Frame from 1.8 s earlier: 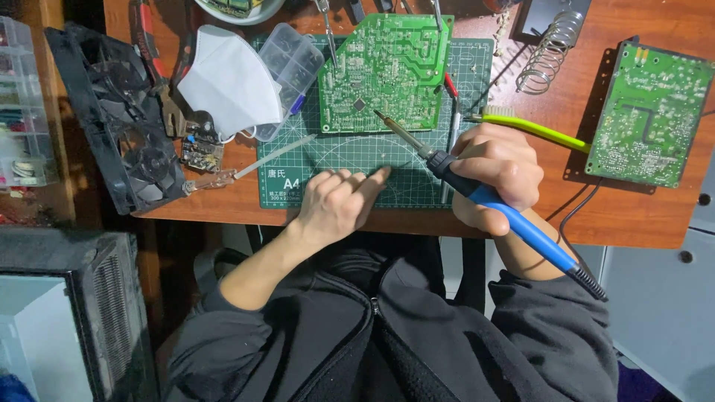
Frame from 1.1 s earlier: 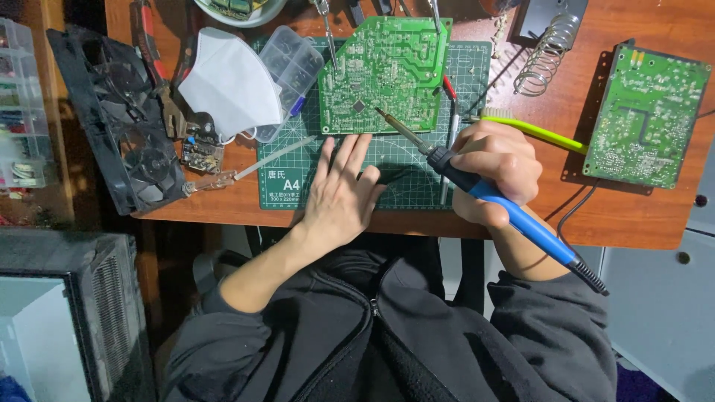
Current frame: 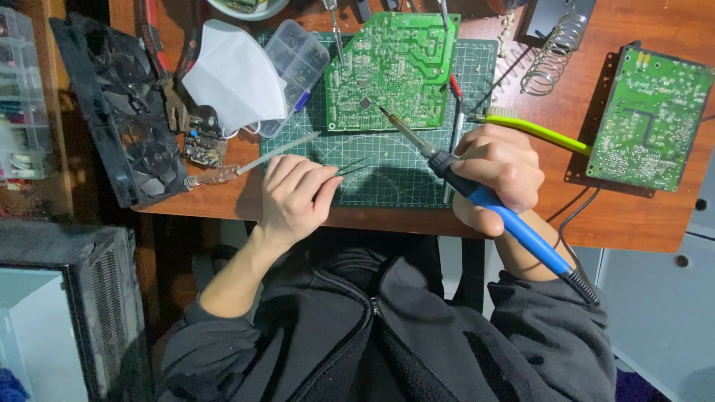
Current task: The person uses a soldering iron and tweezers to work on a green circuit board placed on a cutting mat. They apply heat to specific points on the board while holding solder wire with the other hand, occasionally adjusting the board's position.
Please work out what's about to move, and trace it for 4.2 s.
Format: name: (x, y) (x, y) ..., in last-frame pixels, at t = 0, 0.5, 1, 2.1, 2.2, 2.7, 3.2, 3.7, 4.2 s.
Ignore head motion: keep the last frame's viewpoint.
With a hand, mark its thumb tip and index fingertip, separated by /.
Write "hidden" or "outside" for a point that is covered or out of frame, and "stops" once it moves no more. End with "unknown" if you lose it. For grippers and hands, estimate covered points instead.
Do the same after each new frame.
black tweezers: (340, 171) (383, 150) (386, 149) (381, 163) (381, 161) (386, 151) stops
left hand: (343, 175)/(340, 171) (383, 162)/(373, 161) (385, 161)/(373, 166) (380, 169)/(370, 176) (382, 167)/(370, 173) (387, 164)/(375, 169) stops
right hand: (490, 242)/(454, 170) (501, 237)/(458, 165) (495, 232)/(453, 162) (494, 226)/(453, 159) (492, 226)/(452, 158) (494, 227)/(453, 159) (494, 225)/(452, 160) stops

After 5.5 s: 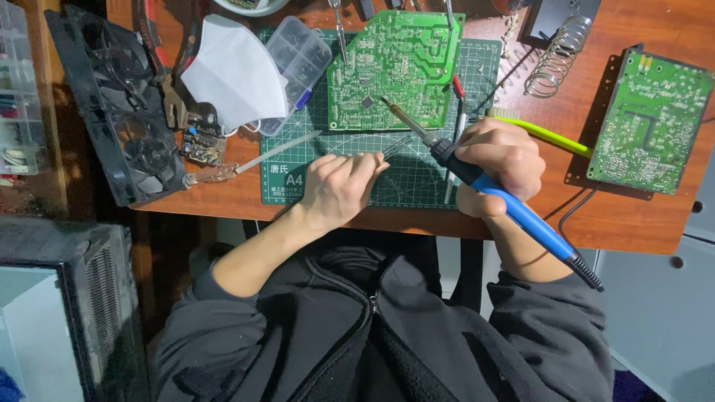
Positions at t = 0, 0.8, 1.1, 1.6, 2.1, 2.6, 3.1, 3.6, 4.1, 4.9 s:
blue soldering iron: (484, 184) (486, 185) (487, 184) (492, 177) (487, 168) (485, 162) (479, 161) (477, 159) (475, 157) (471, 154)
black tweezers: (387, 153) (388, 154) (357, 149) (334, 121) stops
left hand: (384, 163)/(372, 170) (383, 163)/(372, 175) (348, 154)/(341, 163) (329, 125)/(320, 134) (335, 123)/(325, 130) (333, 124)/(324, 130) stops
right hand: (490, 224)/(456, 156) (495, 227)/(459, 158) (505, 227)/(465, 157) (511, 218)/(469, 153) (508, 201)/(467, 143) (501, 187)/(463, 141) (481, 164)/(453, 140) (473, 154)/(450, 137) (472, 148)/(446, 132) (467, 146)/(440, 132)

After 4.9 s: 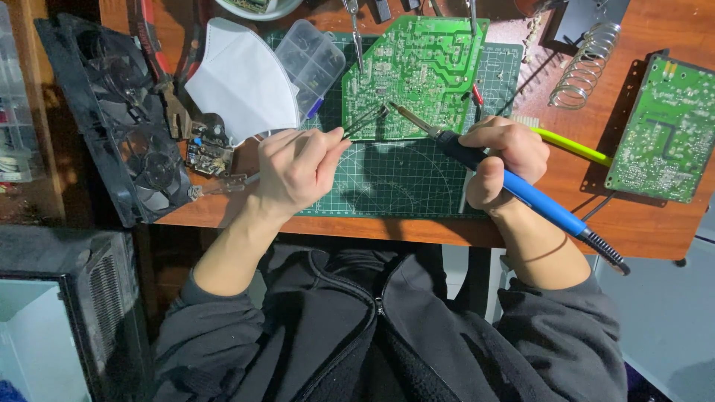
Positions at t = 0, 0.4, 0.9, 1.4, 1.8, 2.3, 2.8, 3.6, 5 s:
blue soldering iron: (496, 172) (495, 171) (488, 172) (494, 165) (492, 163) (491, 165) (492, 167) (510, 178) (513, 177)
black tweezers: (350, 130) (349, 130) (349, 128) (349, 129) (348, 129) (348, 129) (348, 129) (347, 131) (332, 185)
left hand: (345, 140)/(342, 137) (346, 139)/(342, 137) (345, 138)/(341, 137) (344, 136)/(342, 136) (345, 136)/(342, 136) (345, 137)/(341, 135) (344, 138)/(341, 137) (343, 140)/(339, 138) (317, 189)/(354, 182)
right hand: (493, 166)/(461, 146) (491, 165)/(459, 144) (471, 154)/(453, 144) (483, 146)/(459, 139) (481, 144)/(456, 137) (482, 146)/(458, 137) (474, 145)/(457, 137) (510, 162)/(481, 152) (539, 191)/(489, 142)

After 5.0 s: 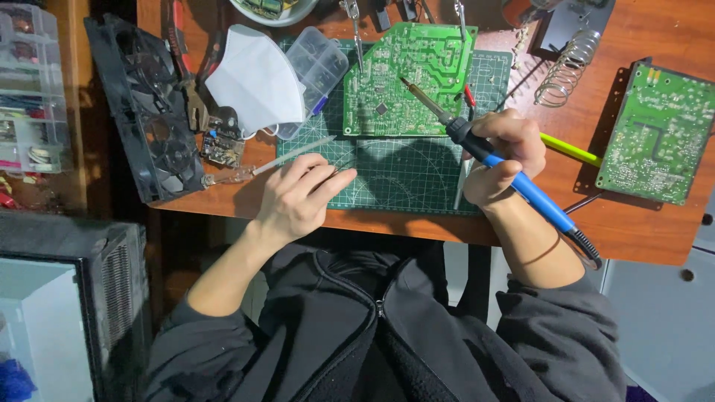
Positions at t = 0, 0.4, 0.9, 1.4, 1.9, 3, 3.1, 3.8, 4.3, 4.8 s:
blue soldering iron: (498, 165) (498, 167) (501, 158) (489, 147) (486, 143) (488, 153) (488, 150) (486, 154) stops
left hand: (319, 177)/(353, 172) (312, 170)/(337, 170) (370, 113)/(379, 109) (366, 74)/(365, 53) (375, 89)/(375, 65) (370, 86)/(369, 63) (373, 86)/(370, 63) (371, 89)/(362, 66) (367, 83)/(357, 60) (367, 84)/(360, 65)
right hand: (521, 175)/(477, 136) (517, 181)/(475, 138) (521, 166)/(487, 126) (494, 145)/(489, 117) (485, 143)/(488, 118) (483, 150)/(484, 122) (482, 150)/(483, 121) (481, 149)/(480, 120) (477, 145)/(476, 117) (476, 141)/(475, 116)

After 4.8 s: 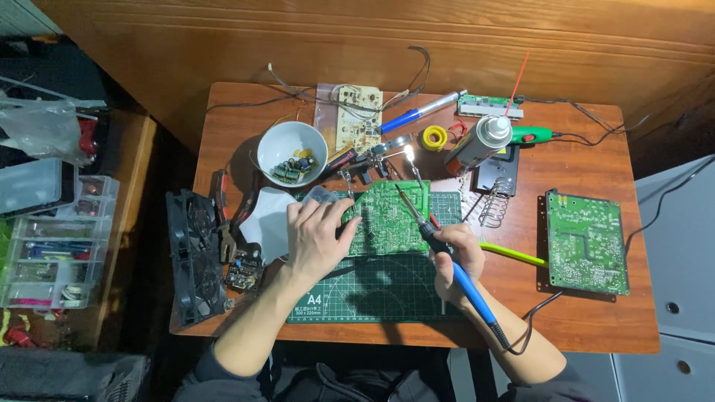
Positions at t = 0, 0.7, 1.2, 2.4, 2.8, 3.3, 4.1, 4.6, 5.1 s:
blue soldering iron: (449, 260) (452, 260) (451, 267) (437, 264) (446, 272) (449, 275) (447, 287) (442, 292) (439, 292)
left hand: (358, 217)/(352, 205) (360, 217)/(355, 197) (358, 221)/(357, 199) (361, 233)/(358, 194) (359, 226)/(354, 193) (350, 218)/(348, 191) (358, 226)/(354, 193) (351, 220)/(357, 195) (350, 220)/(360, 200)
right hand: (443, 253)/(440, 235) (445, 253)/(441, 234) (441, 266)/(439, 242) (423, 255)/(423, 242) (431, 265)/(430, 249) (437, 266)/(431, 255) (429, 268)/(422, 269) (421, 274)/(417, 275) (420, 273)/(415, 275)

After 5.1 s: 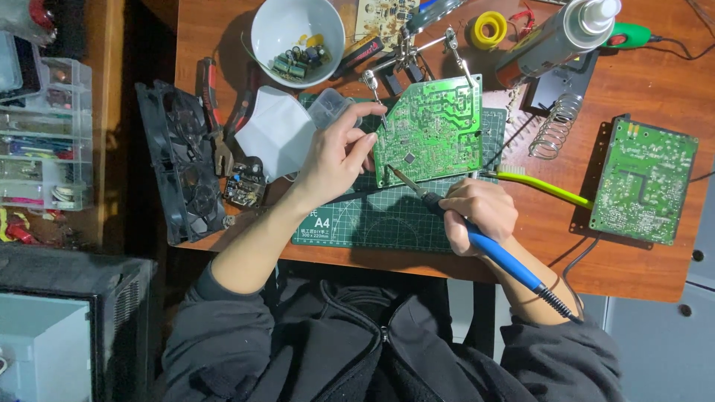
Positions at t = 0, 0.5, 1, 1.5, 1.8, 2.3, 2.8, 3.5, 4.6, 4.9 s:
right hand: (448, 209)/(440, 209) (445, 209)/(439, 210) (448, 212)/(442, 211) (445, 210)/(440, 210) (448, 211)/(442, 211) (447, 210)/(441, 210) (449, 211)/(442, 210) (447, 210)/(440, 212) (456, 203)/(448, 204) (460, 200)/(450, 202)

